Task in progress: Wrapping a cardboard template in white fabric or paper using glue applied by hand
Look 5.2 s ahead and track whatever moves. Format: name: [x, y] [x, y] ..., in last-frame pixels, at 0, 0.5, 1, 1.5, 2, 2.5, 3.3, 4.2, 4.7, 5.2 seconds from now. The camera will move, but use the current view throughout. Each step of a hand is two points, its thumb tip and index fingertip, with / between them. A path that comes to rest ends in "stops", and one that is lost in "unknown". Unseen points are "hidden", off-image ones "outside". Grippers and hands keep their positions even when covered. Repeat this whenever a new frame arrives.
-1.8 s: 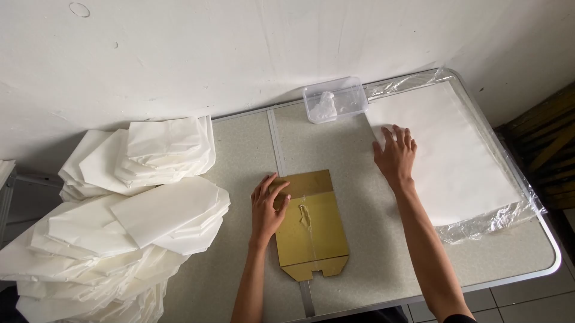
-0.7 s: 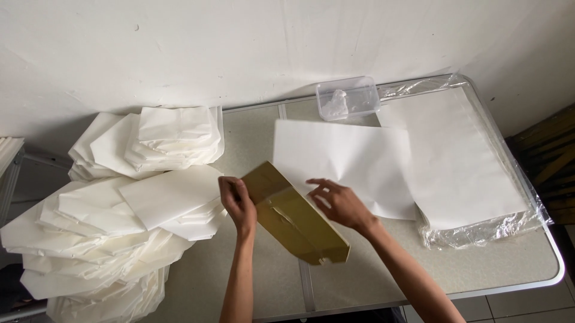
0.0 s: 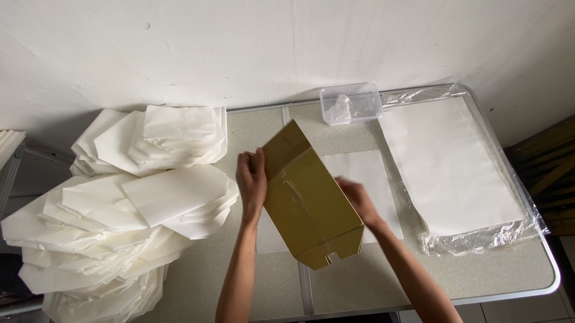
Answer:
gold cardboard template: [308, 196] [325, 187] [327, 193] [325, 190] [317, 187] [318, 186] [319, 186] [319, 187] [315, 187] [313, 186]
white paper sheet: [340, 197] [340, 197] [340, 197] [340, 197] [340, 197] [340, 197] [328, 206] [327, 205] [324, 206] [321, 208]
left hand: [259, 151]/[258, 167] [274, 170]/[270, 165] [289, 185]/[290, 178] [292, 187]/[289, 179] [296, 191]/[285, 173] [300, 195]/[285, 174] [308, 199]/[282, 169] [312, 204]/[290, 171] [307, 204]/[285, 173] [304, 223]/[285, 179]
right hand: [330, 193]/[322, 190] [350, 173]/[350, 156] [350, 178]/[354, 165] [348, 175]/[354, 167] [343, 178]/[345, 168] [342, 180]/[346, 168] [369, 181]/[381, 167] [345, 189]/[357, 147] [333, 184]/[330, 166] [323, 191]/[322, 170]

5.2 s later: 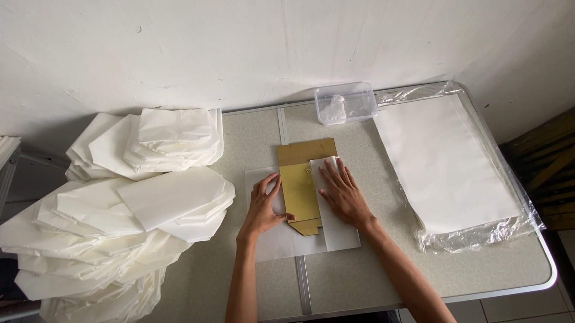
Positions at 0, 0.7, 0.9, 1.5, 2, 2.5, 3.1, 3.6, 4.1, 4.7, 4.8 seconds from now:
left hand: [300, 222]/[281, 179] [292, 196]/[282, 178] [292, 196]/[282, 178] [298, 210]/[283, 179] [296, 203]/[283, 180] [302, 186]/[294, 169] [331, 168]/[335, 160] [327, 175]/[334, 162] [323, 175]/[333, 164] [273, 194]/[268, 165] [264, 201]/[253, 173]
right hand: [318, 190]/[317, 169] [325, 185]/[322, 175] [333, 180]/[330, 172] [317, 193]/[314, 171] [315, 194]/[311, 172] [314, 194]/[308, 174] [320, 188]/[333, 162] [339, 185]/[352, 147] [347, 240]/[351, 193] [329, 194]/[322, 173] [323, 192]/[316, 171]

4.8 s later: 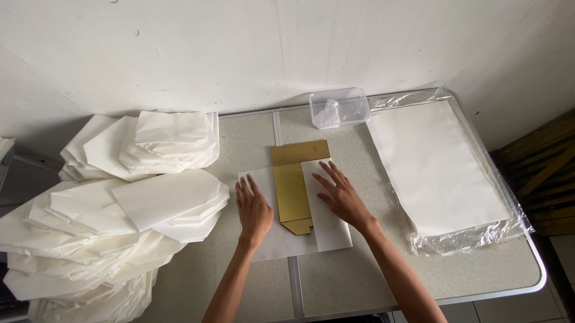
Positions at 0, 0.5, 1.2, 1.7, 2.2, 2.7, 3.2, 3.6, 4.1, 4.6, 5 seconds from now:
clear plastic glue tub: [340, 109] [340, 109] [340, 109] [340, 109] [340, 112] [323, 154] [312, 183] [317, 190] stops
clear plastic lid: [340, 104] [340, 104] [340, 104] [340, 104] [340, 108] [324, 150] [312, 179] [318, 187] stops
left hand: [259, 204]/[249, 176] [274, 200]/[264, 178] [286, 206]/[290, 183] [311, 202]/[311, 186] [307, 202]/[312, 194] [307, 201]/[274, 162] [306, 209]/[261, 162] [306, 215]/[258, 166] [305, 215]/[259, 165] [301, 217]/[258, 165] [304, 219]/[267, 163]
right hand: [318, 195]/[311, 175] [315, 192]/[306, 176] [315, 193]/[306, 177] [332, 152]/[328, 140] [344, 130]/[340, 124] [329, 175]/[327, 175] [304, 184]/[303, 177] [270, 172]/[281, 174] [268, 177]/[283, 179] [295, 164]/[290, 177] [312, 163]/[300, 181]

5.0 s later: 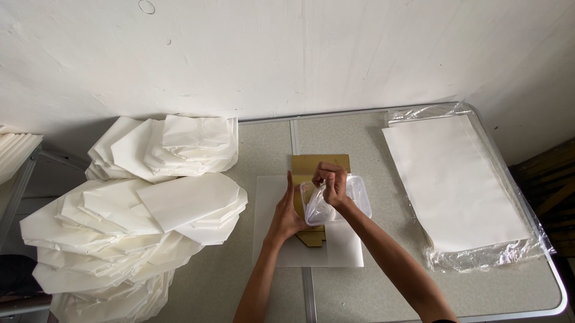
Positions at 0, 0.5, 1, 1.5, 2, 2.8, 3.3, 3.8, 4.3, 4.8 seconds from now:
clear plastic lid: [334, 196] [336, 198] [414, 156] [364, 143] [342, 134] stops
bunch of folded white paper bags: [191, 205] [191, 205] [191, 205] [191, 205] [191, 205] [191, 203] [176, 193] [155, 125] [168, 138] [175, 131]
left hand: [320, 227]/[286, 170] [321, 229]/[293, 172] [322, 222]/[290, 174] [324, 221]/[293, 171] [324, 220]/[294, 171] [324, 221]/[293, 174] [323, 220]/[293, 175] [308, 221]/[282, 180] [291, 228]/[268, 189] [308, 221]/[289, 185]
right hand: [332, 172]/[318, 189] [367, 177]/[341, 195] [502, 161]/[459, 170] [413, 146]/[398, 155] [354, 161]/[355, 156] [228, 211]/[201, 202] [228, 205]/[207, 192] [213, 150]/[202, 128] [176, 170]/[161, 136] [199, 171]/[191, 153]

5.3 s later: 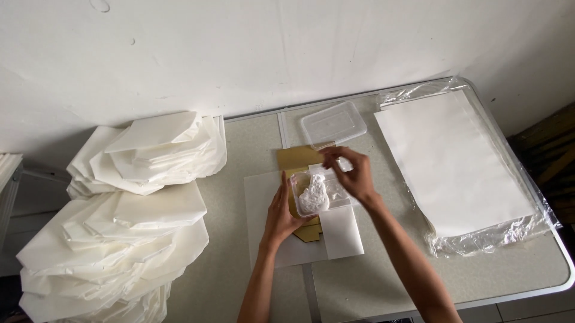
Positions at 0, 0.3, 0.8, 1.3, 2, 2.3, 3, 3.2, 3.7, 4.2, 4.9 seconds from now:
clear plastic glue tub: [324, 191] [329, 191] [329, 191] [322, 192] [306, 183] [307, 183] [318, 176] [322, 161] [351, 124] [356, 117] [356, 122]
clear plastic lid: [333, 126] [333, 126] [340, 133] [366, 111] [346, 119] [344, 123] [364, 137] [365, 135] [364, 133] [358, 129] [358, 133]
left hand: [320, 218]/[284, 171] [321, 218]/[285, 173] [321, 218]/[285, 172] [316, 217]/[273, 171] [304, 211]/[260, 173] [305, 211]/[263, 173] [315, 204]/[268, 161] [322, 188]/[272, 150] [366, 143]/[310, 117] [352, 160]/[328, 125] [329, 217]/[319, 193]
right hand: [325, 159]/[319, 153] [358, 152]/[350, 141] [349, 149]/[345, 147] [378, 128]/[378, 125] [344, 137]/[341, 137] [355, 151]/[352, 143] [359, 155]/[354, 151] [361, 155]/[358, 153] [377, 159]/[379, 148] [369, 154]/[374, 131] [365, 153]/[365, 142]

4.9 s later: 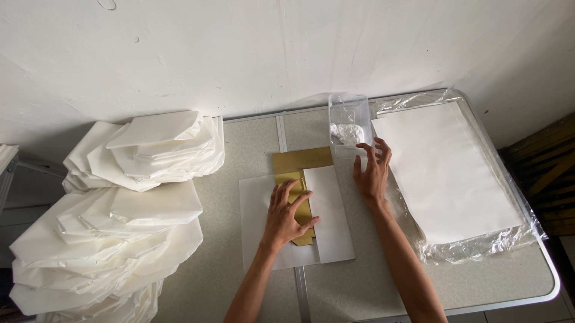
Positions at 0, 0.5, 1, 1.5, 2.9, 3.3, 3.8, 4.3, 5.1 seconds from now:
right hand: [358, 156]/[359, 146] [334, 147]/[349, 133] [311, 185]/[305, 170] [311, 183]/[306, 177] [314, 184]/[300, 173] [314, 183]/[301, 172] [314, 185]/[302, 175] [314, 185]/[301, 172] [315, 187]/[305, 180]

